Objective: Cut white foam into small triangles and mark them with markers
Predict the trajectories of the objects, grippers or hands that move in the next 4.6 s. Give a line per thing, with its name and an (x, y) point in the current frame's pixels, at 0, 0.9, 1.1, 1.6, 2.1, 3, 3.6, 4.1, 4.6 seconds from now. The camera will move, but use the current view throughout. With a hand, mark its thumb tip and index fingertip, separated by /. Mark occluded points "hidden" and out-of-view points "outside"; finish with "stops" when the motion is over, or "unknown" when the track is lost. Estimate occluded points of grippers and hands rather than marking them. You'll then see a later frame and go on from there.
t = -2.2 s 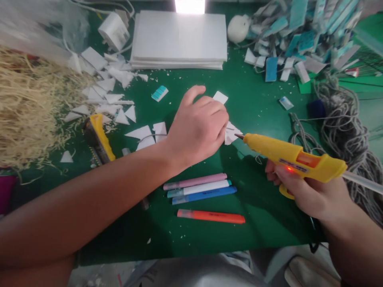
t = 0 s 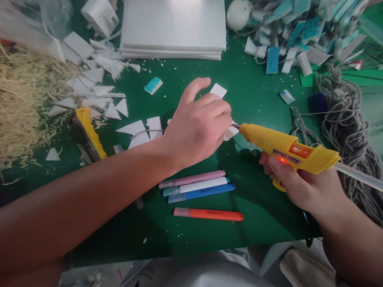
yellow hot glue gun: (287, 148) (285, 149) (284, 148) (292, 147) (282, 146) (304, 148) (301, 143) (297, 140) (314, 139)
left hand: (224, 119)/(222, 132) (229, 133)/(240, 111) (227, 132)/(244, 109) (226, 132)/(244, 111) (227, 133)/(245, 112) (226, 134)/(244, 110) (213, 135)/(230, 102) (214, 131)/(224, 103) (225, 139)/(241, 94)
right hand: (264, 159)/(278, 180) (263, 156)/(277, 178) (262, 157)/(275, 177) (265, 157)/(273, 179) (262, 156)/(274, 176) (278, 152)/(268, 157) (278, 150)/(264, 156) (263, 149)/(262, 156) (277, 145)/(269, 154)

